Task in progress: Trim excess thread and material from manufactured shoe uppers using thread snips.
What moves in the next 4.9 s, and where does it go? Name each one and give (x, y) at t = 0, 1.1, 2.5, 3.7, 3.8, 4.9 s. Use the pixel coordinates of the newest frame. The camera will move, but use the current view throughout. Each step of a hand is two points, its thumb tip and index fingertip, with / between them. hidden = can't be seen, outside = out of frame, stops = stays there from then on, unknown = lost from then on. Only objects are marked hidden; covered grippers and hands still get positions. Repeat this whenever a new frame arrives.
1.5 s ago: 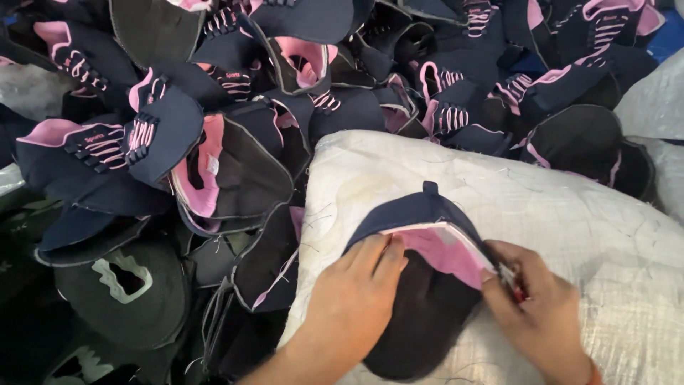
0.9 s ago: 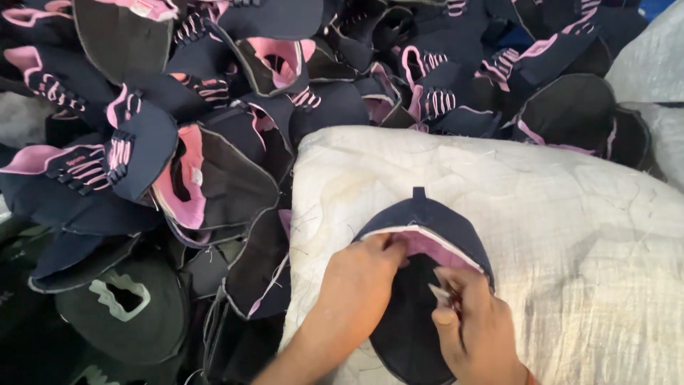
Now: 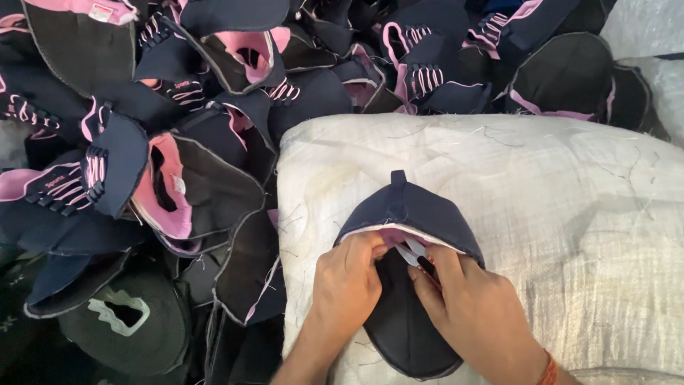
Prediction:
red-handled thread snips: (419, 260) (415, 253) (411, 251) (430, 251) (430, 251) (451, 261)
navy shoe upper with pink lining: (408, 276) (409, 273) (413, 269) (394, 274) (391, 275) (412, 258)
left hand: (369, 253)/(379, 240) (373, 262)/(382, 239) (357, 274)/(356, 266) (379, 214)/(373, 214) (379, 220)/(373, 219) (396, 294)/(382, 250)
right hand: (416, 274)/(434, 249) (418, 270)/(432, 256) (411, 262)/(430, 245) (417, 271)/(447, 244) (416, 270)/(446, 244) (451, 273)/(461, 246)

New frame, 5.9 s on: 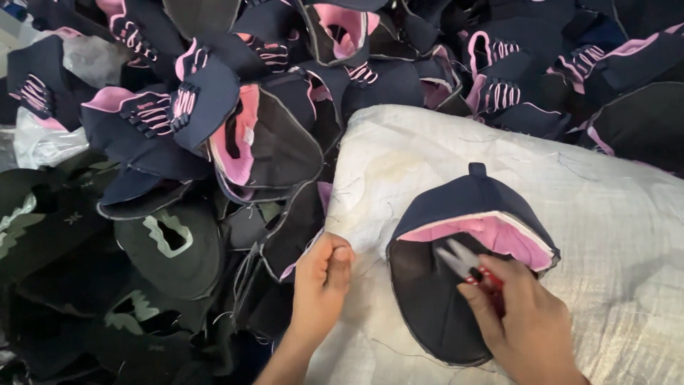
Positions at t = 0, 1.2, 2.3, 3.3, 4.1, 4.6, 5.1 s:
red-handled thread snips: (473, 272) (400, 272) (557, 277) (526, 300) (574, 208) (582, 209) (577, 200)
navy shoe upper with pink lining: (466, 265) (459, 261) (446, 263) (423, 256) (463, 221) (457, 218) (471, 222)
left hand: (350, 250)/(352, 263) (363, 274)/(363, 267) (459, 367)/(456, 340) (471, 354)/(467, 291) (404, 211)/(403, 201) (422, 242)/(395, 199) (392, 305)/(408, 296)
right hand: (465, 288)/(492, 260) (400, 289)/(417, 272) (528, 277)/(533, 260) (495, 300)/(498, 273) (549, 211)/(543, 202) (552, 207)/(555, 196) (555, 203)/(550, 199)

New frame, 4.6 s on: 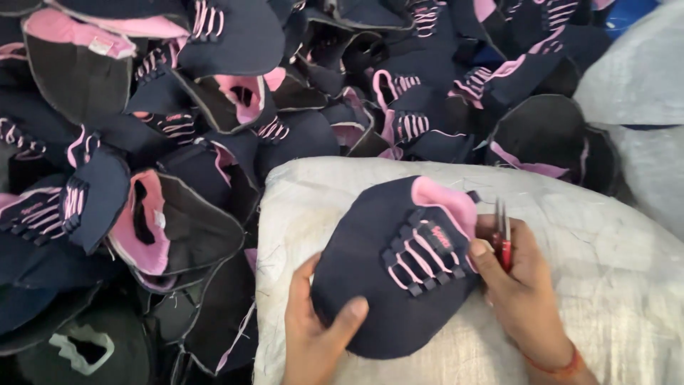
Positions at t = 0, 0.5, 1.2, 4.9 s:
navy shoe upper with pink lining: (393, 265) (410, 263) hidden hidden
left hand: (360, 301)/(330, 255) (347, 364)/(360, 353) (342, 314)/(340, 282) (353, 309)/(387, 275)
right hand: (476, 242)/(478, 228) (479, 236)/(475, 231) (587, 180)/(580, 187) unknown

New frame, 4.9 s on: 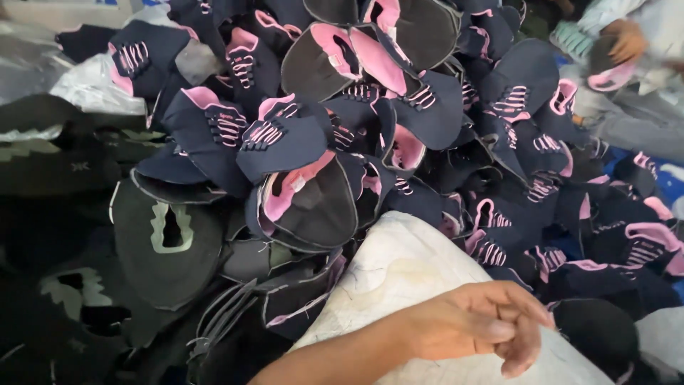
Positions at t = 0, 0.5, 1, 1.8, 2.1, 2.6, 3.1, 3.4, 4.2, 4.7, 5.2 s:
navy shoe upper with pink lining: hidden hidden outside (494, 361) (487, 369) (479, 378) (461, 376) outside outside outside (481, 351)

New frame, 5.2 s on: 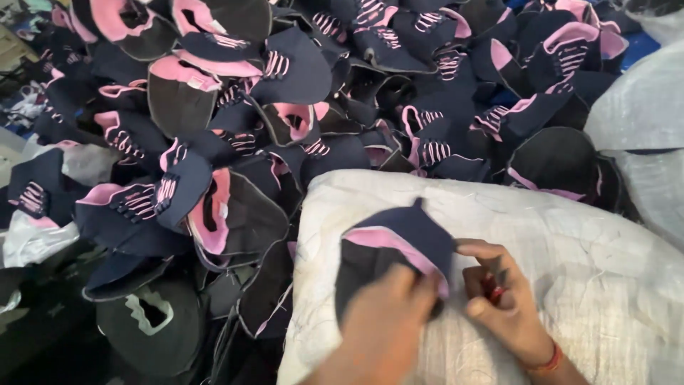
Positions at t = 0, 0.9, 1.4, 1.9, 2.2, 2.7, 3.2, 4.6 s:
red-handled thread snips: (496, 292) (491, 271) (510, 285) (499, 290) (502, 272) (491, 285) (492, 296) (457, 318)
navy shoe upper with pink lining: (393, 267) (410, 302) (418, 309) (413, 309) (430, 311) (418, 314) (409, 315) (413, 311)
left hand: (408, 330)/(428, 286) (408, 317)/(413, 291) (450, 287)/(457, 278) (346, 231)/(343, 225) (431, 348)/(441, 319) (417, 297)/(414, 278) (400, 299)/(396, 285) (411, 288)/(411, 267)
right hand: (462, 296)/(465, 251) (455, 280)/(456, 250) (474, 282)/(475, 281) (454, 283)/(469, 265) (464, 267)/(474, 253) (458, 276)/(469, 264) (454, 296)/(478, 271) (445, 305)/(453, 271)

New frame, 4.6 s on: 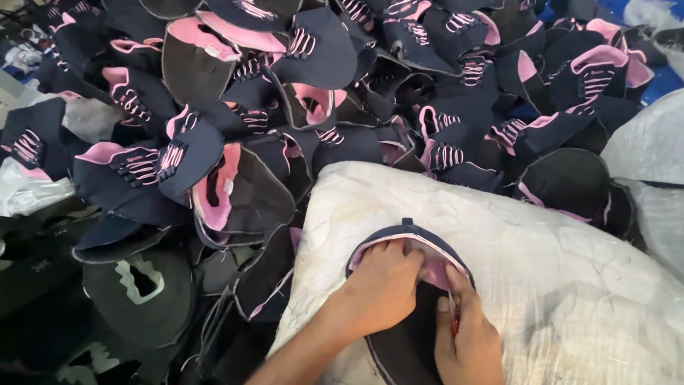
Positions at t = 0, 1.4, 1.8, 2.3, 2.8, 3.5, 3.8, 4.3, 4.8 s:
red-handled thread snips: (454, 315) (430, 309) (431, 307) (432, 307) (427, 306) (433, 311) (431, 318) (425, 311) (428, 316)
navy shoe upper with pink lining: (411, 305) (388, 305) (389, 303) (387, 307) (383, 306) (384, 309) stops
left hand: (413, 282)/(414, 262) (387, 281)/(410, 267) (388, 284)/(413, 270) (390, 283)/(411, 271) (390, 284)/(410, 270) (389, 284)/(409, 272) stops
right hand: (444, 303)/(455, 270) (417, 313)/(440, 297) (419, 314)/(440, 297) (420, 314)/(439, 290) (416, 313)/(432, 291) (420, 316)/(440, 301) (415, 325)/(442, 305) (414, 320)/(434, 305) (414, 322)/(436, 306)

